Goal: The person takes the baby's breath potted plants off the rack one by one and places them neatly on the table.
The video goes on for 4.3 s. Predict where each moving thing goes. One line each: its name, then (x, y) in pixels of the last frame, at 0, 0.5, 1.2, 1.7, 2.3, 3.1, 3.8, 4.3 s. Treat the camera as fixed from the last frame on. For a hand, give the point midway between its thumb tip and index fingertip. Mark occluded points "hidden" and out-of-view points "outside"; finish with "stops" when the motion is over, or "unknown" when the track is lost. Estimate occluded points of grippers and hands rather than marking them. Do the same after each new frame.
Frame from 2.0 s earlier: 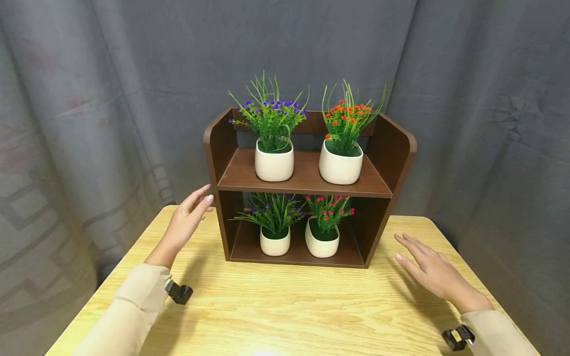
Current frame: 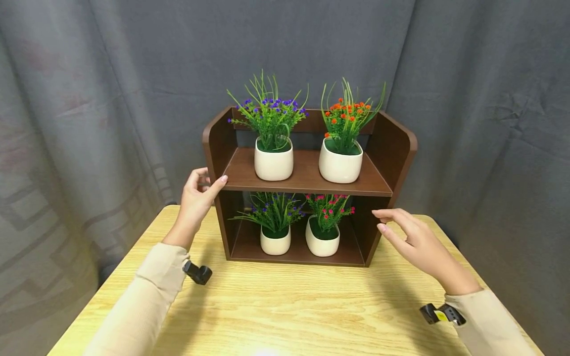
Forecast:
right hand: (382, 223) (375, 199) (363, 165) (361, 151) (355, 147) (350, 147) (353, 149) (358, 154)

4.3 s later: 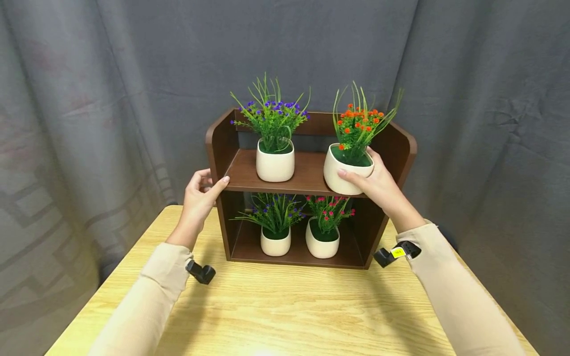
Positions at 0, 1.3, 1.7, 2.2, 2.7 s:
orange-flowered plant in white pot: (352, 152) (379, 176) (394, 188) (410, 210) (427, 240)
right hand: (358, 157) (379, 187) (395, 198) (414, 227) (432, 252)

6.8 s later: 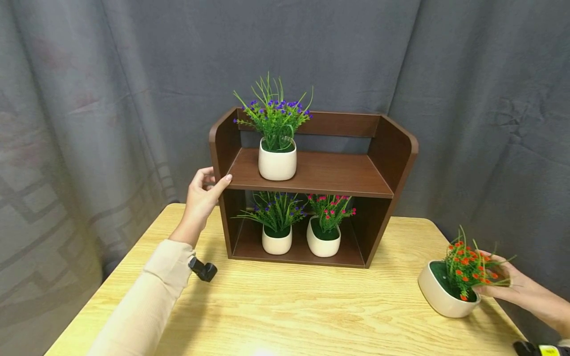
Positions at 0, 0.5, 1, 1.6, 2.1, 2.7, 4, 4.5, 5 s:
right hand: (487, 267) (488, 252) (476, 236) (438, 222) (401, 210) (364, 194) (304, 159) (293, 151) unknown

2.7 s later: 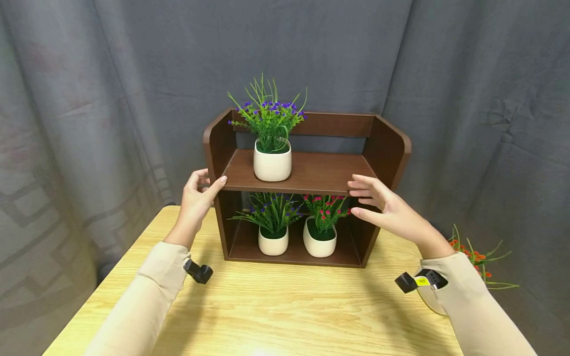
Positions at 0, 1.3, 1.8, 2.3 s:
right hand: (358, 194) (299, 159) (287, 152) unknown

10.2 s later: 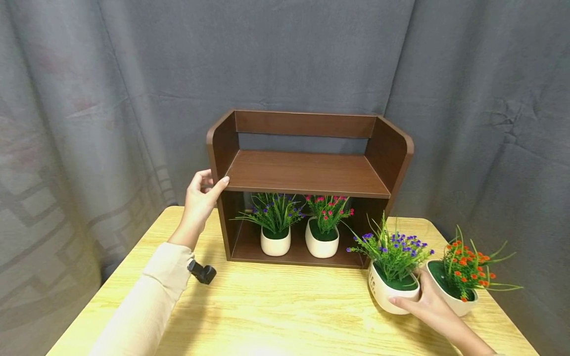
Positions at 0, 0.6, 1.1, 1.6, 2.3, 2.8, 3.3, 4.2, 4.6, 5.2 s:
right hand: (406, 284) (408, 289) (404, 286) (404, 289) (412, 286) (424, 283) (432, 265) (426, 227) (415, 211) (408, 188)

